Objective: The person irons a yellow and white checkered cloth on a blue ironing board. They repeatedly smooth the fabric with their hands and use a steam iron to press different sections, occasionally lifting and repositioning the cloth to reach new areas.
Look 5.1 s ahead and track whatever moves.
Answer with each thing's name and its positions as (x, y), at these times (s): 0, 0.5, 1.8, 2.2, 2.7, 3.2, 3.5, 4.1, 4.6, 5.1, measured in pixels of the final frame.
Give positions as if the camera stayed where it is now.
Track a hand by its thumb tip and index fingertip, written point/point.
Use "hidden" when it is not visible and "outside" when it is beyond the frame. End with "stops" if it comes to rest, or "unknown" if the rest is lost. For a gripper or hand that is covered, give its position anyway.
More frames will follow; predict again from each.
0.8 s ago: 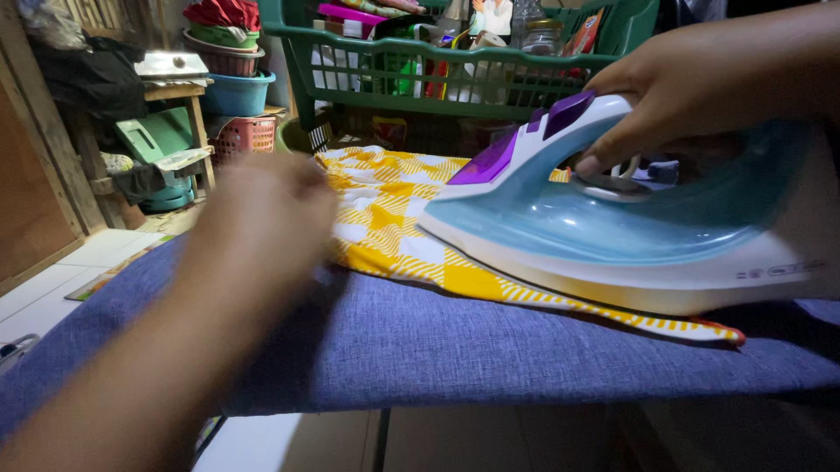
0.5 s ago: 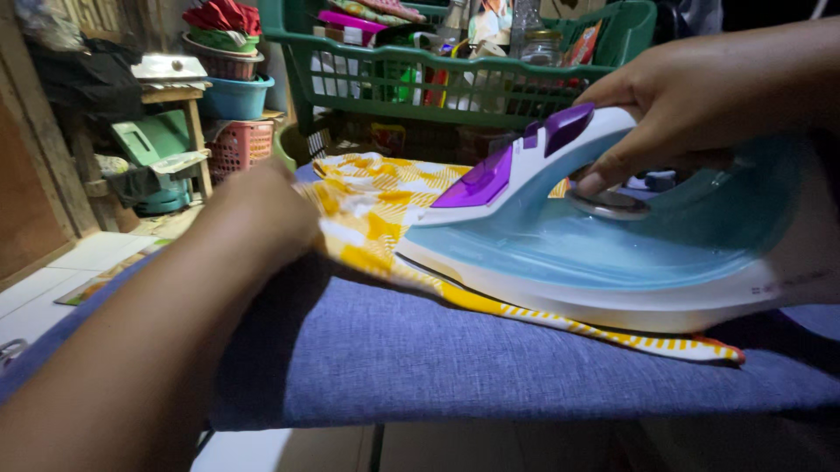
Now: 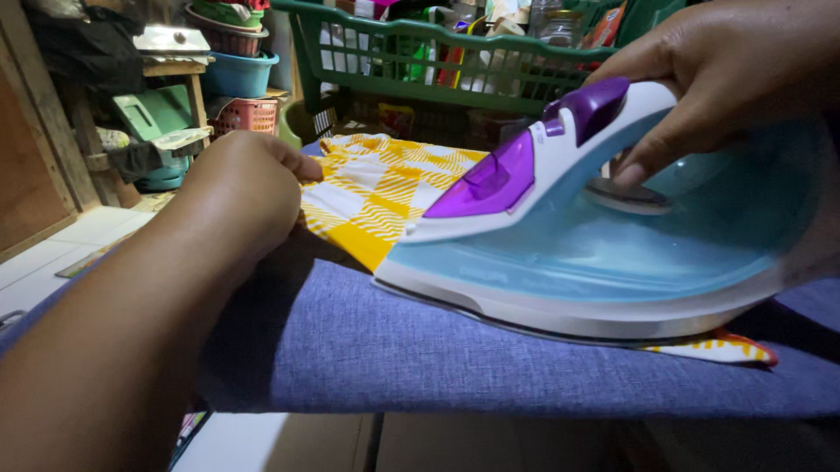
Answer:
blue, white and purple steam iron: (614, 231) (603, 214) (622, 207) (553, 190) (623, 205) (608, 209) (541, 193) (647, 205) (591, 197) (540, 191)
yellow and white checkered cloth: (404, 210) (380, 202) (416, 225) (390, 242) (419, 224) (415, 226) (394, 244) (448, 222) (400, 233) (394, 244)
left hand: (285, 187)/(318, 178) (286, 196)/(316, 173) (330, 177)/(300, 175) (324, 171)/(309, 170) (318, 178)/(305, 182) (315, 176)/(302, 176) (315, 177)/(310, 175) (305, 180)/(295, 182) (303, 176)/(297, 174) (319, 191)/(306, 201)
right hand: (613, 185)/(585, 142) (566, 162)/(601, 121) (583, 166)/(609, 129) (491, 148)/(521, 111) (590, 164)/(608, 128) (572, 169)/(586, 123) (489, 155)/(525, 123) (613, 166)/(638, 127) (541, 163)/(574, 125) (493, 159)/(537, 120)

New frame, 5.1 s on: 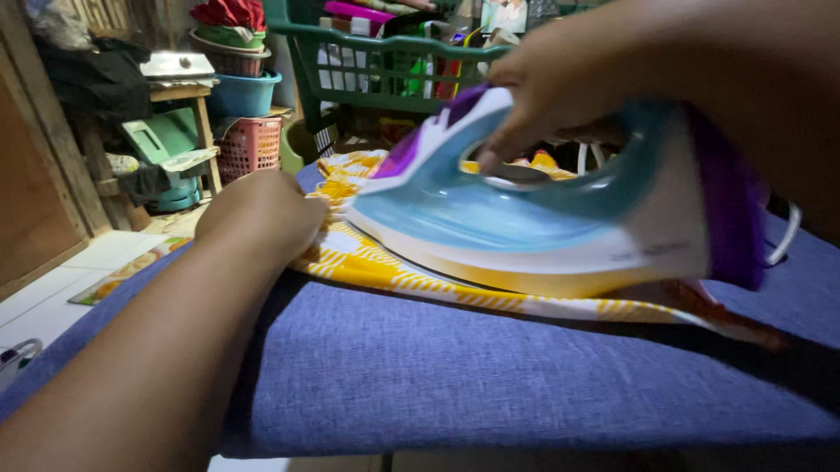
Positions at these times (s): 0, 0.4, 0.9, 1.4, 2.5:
blue, white and purple steam iron: (541, 205) (735, 237) (640, 218) (663, 247) (754, 113)
yellow and white checkered cloth: (394, 262) (469, 231) (430, 235) (426, 230) (482, 221)
left hand: (316, 211)/(304, 221) (309, 211)/(290, 216) (313, 179)/(299, 154) (333, 199)/(340, 182) (711, 347)/(670, 354)
right hand: (490, 174)/(535, 133) (702, 191)/(708, 153) (613, 173)/(624, 138) (641, 182)/(616, 155) (822, 90)/(784, 116)

